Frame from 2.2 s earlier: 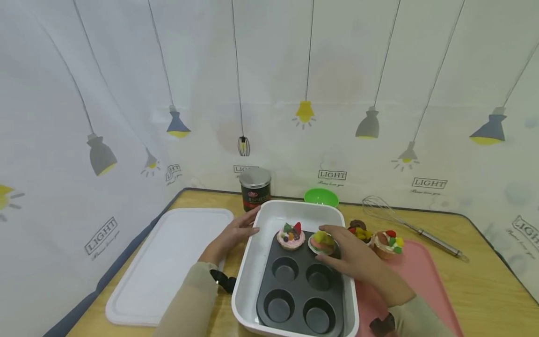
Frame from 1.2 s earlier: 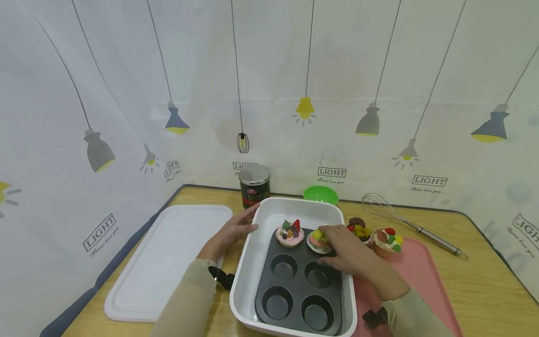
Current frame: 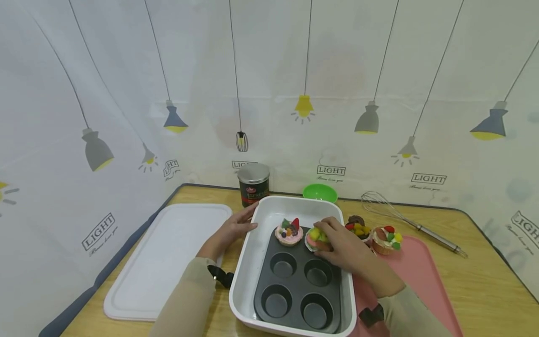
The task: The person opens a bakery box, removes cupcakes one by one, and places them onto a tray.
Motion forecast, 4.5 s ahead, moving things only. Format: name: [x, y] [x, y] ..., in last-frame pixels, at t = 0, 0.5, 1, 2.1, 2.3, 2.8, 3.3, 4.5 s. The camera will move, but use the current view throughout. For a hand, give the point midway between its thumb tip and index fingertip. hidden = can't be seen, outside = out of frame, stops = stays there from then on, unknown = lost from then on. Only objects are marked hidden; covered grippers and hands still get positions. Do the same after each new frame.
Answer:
cupcake with yellow and green fruit topping: [318, 240] [319, 240] [319, 240] [328, 235] [345, 241] [385, 246] [405, 253] [396, 262]
right hand: [312, 235] [314, 236] [314, 236] [323, 233] [336, 237] [373, 242] [389, 245] [381, 256]

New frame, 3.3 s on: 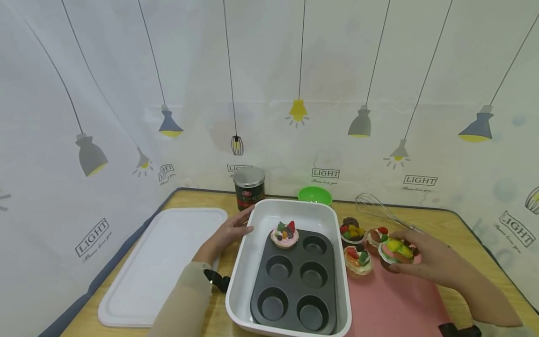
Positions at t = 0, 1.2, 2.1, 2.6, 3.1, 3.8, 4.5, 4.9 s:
cupcake with yellow and green fruit topping: [398, 254] [390, 263] stops
right hand: [383, 246] [375, 257] [377, 258] [372, 251] [324, 223] [279, 229] stops

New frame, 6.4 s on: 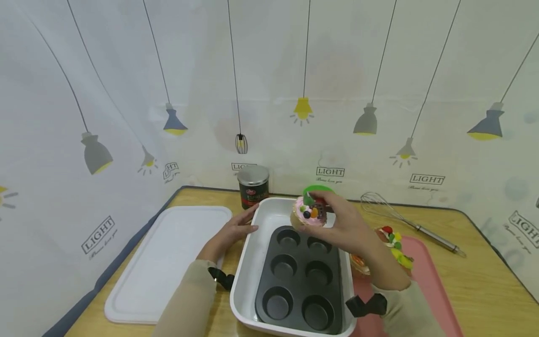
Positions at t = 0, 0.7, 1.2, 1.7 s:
pink frosted cupcake with berries: [309, 214] [347, 234] [381, 293] [375, 298]
right hand: [303, 209] [337, 229] [373, 285] [367, 293]

